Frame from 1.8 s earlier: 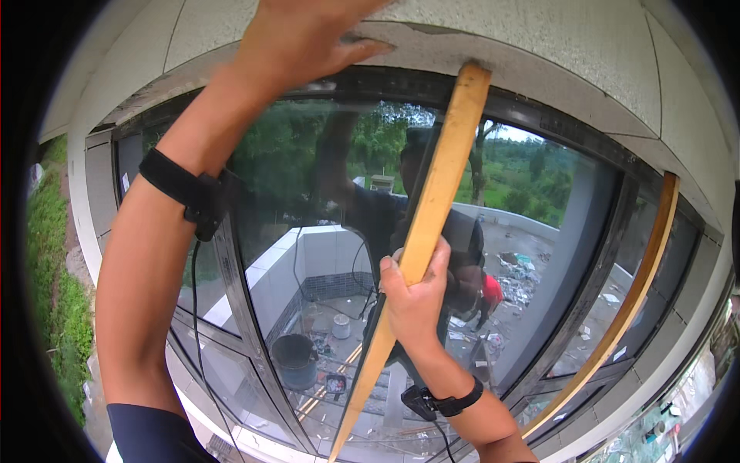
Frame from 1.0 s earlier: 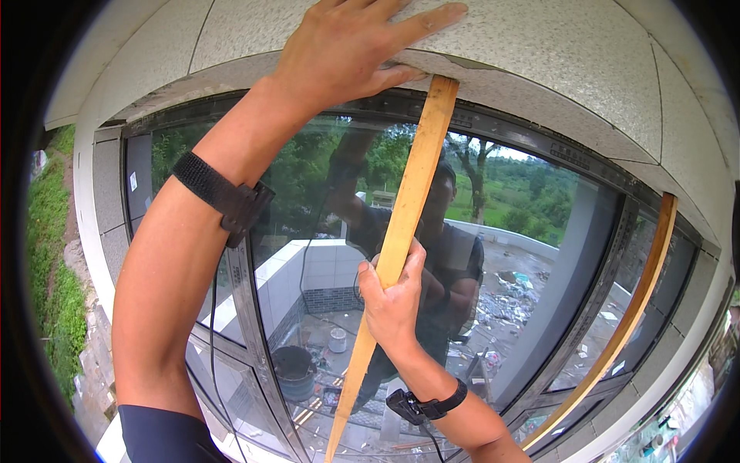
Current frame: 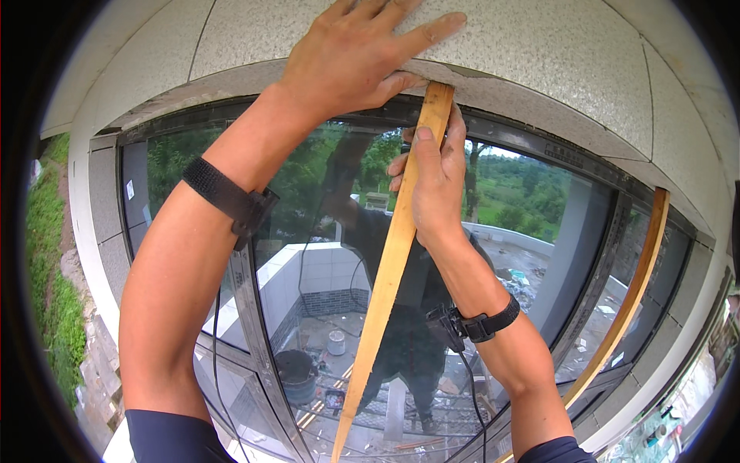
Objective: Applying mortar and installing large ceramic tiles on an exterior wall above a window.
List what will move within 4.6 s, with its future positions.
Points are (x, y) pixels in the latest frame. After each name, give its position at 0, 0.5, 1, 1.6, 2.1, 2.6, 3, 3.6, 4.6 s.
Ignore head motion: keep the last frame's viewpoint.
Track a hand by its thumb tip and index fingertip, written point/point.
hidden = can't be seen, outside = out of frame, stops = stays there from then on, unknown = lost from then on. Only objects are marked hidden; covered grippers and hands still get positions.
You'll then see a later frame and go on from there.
long wooden batten: (392, 264) (390, 262) (389, 262) (381, 273) (381, 277) (388, 293) stops
left hand: (410, 73)/(463, 17) (417, 74)/(463, 15) (424, 71)/(466, 16) (430, 71)/(460, 14) (411, 74)/(456, 9) (320, 64)/(341, 13) (312, 56)/(318, 10) (201, 84)/(207, 89) (201, 80)/(206, 87)
right hand: (426, 126)/(442, 102) (422, 128)/(447, 99) (423, 127)/(448, 98) (424, 127)/(449, 99) (419, 133)/(446, 104) (574, 170)/(582, 154) (626, 150)/(604, 152) (636, 160)/(615, 161) (638, 161)/(622, 163)

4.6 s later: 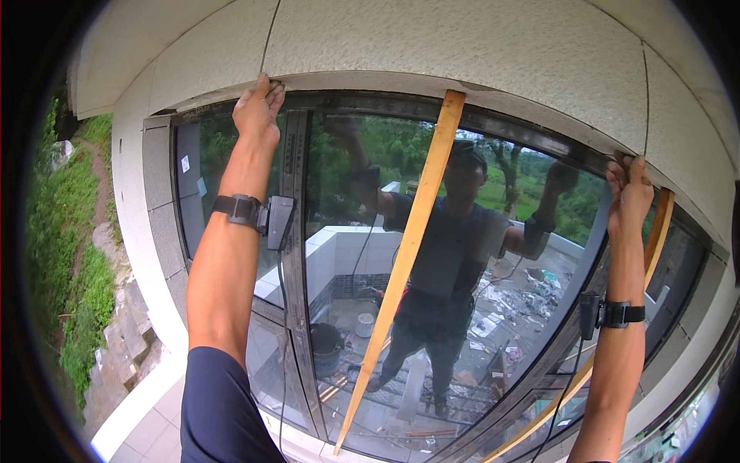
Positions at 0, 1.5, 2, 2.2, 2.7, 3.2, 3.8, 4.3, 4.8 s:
left hand: (263, 76)/(266, 81) (470, 118)/(411, 74) (492, 118)/(435, 79) (500, 125)/(453, 82) (554, 152)/(531, 104) (603, 178)/(604, 132) (447, 426)/(440, 424) outside/(393, 456) outside
right hand: (638, 157)/(625, 159) (583, 314)/(575, 312) (575, 352)/(568, 352) (575, 359)/(567, 358) (576, 376)/(570, 374) (582, 391)/(576, 390) (547, 414)/(542, 415) (499, 424)/(497, 423) (495, 351)/(499, 335)

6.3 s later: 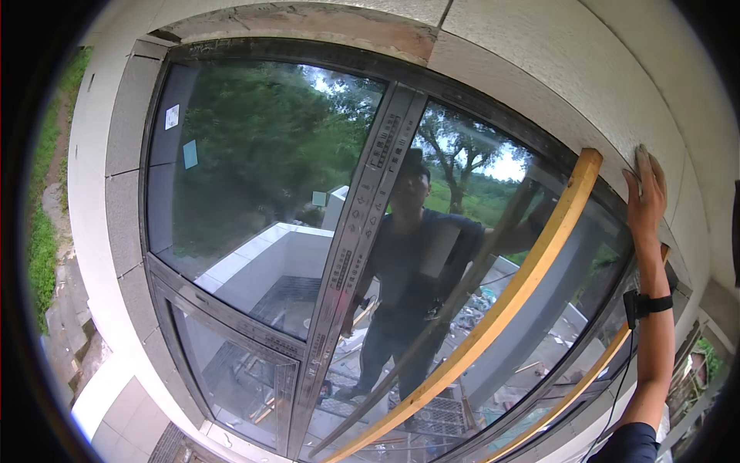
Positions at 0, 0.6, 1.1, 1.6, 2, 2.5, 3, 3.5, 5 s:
left hand: outside outside outside (428, 214)/(396, 162) (511, 60)/(418, 37) (471, 47)/(421, 36) (467, 45)/(436, 41) (469, 46)/(434, 39) (393, 25)/(353, 28)
right hand: (631, 171)/(641, 150) (632, 168)/(641, 147) (623, 172)/(632, 153) (607, 168)/(627, 138) (620, 171)/(638, 139) (615, 167)/(629, 135) (615, 167)/(629, 135) (616, 166)/(628, 135) (628, 180)/(642, 161)

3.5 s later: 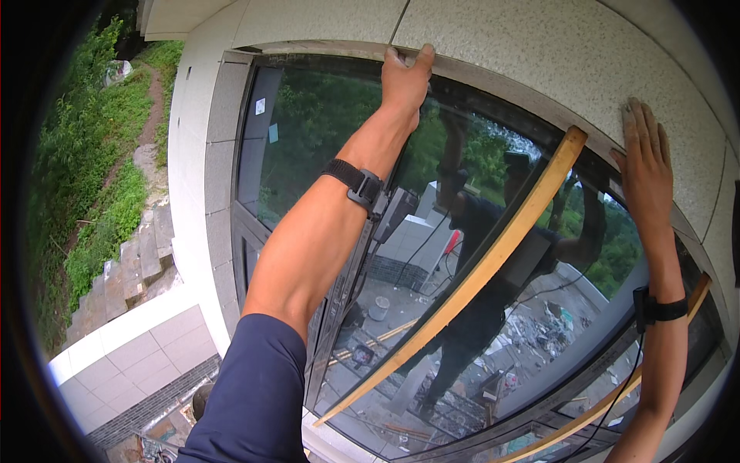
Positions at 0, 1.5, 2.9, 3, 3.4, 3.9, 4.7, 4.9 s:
left hand: (433, 48)/(416, 47) (383, 43)/(368, 46) (510, 90)/(529, 54) (574, 112)/(594, 76) (672, 200)/(693, 185) (687, 215)/(707, 192) (233, 338)/(232, 339) (230, 400)/(226, 398)
right hand: (624, 152)/(626, 109) (633, 165)/(645, 138) (683, 221)/(702, 191) (697, 238)/(711, 217) (656, 340)/(664, 328) (495, 421)/(499, 408) (515, 362)/(516, 363) (527, 339)/(526, 340)

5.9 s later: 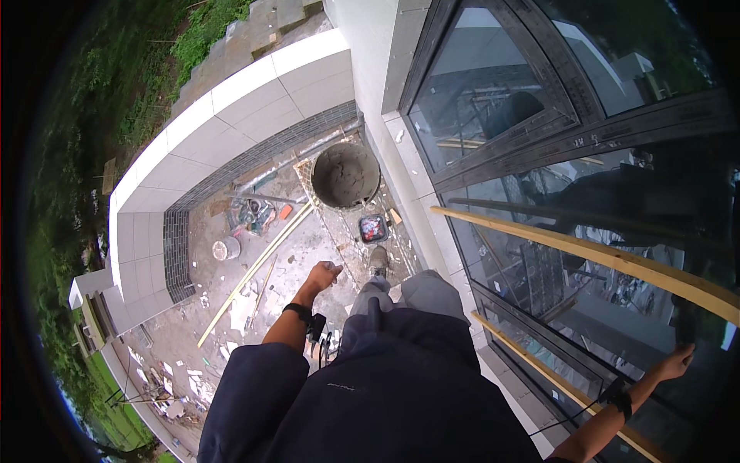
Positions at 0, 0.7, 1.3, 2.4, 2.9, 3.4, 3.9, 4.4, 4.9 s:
left hand: (341, 269)/(335, 278) (338, 260)/(332, 272) (318, 252)/(309, 264) unknown
right hand: (692, 343)/(685, 342) (626, 320)/(615, 326) (495, 319)/(492, 328) (447, 299)/(445, 299) (444, 315)/(450, 303) (459, 305)/(464, 300) (458, 285)/(460, 280) (447, 267)/(449, 266) (455, 282)/(450, 283)

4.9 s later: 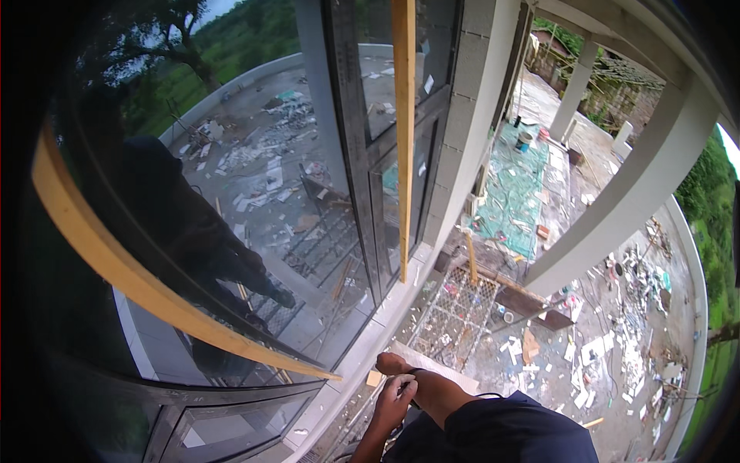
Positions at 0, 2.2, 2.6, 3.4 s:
long wooden batten: (472, 258) (498, 257) (524, 240) outside
left hand: (414, 384)/(413, 379) (356, 432)/(354, 430) (356, 416)/(355, 417) outside
right hand: (380, 366)/(383, 367) (541, 288)/(538, 290) (577, 231)/(581, 226) (420, 395)/(385, 364)

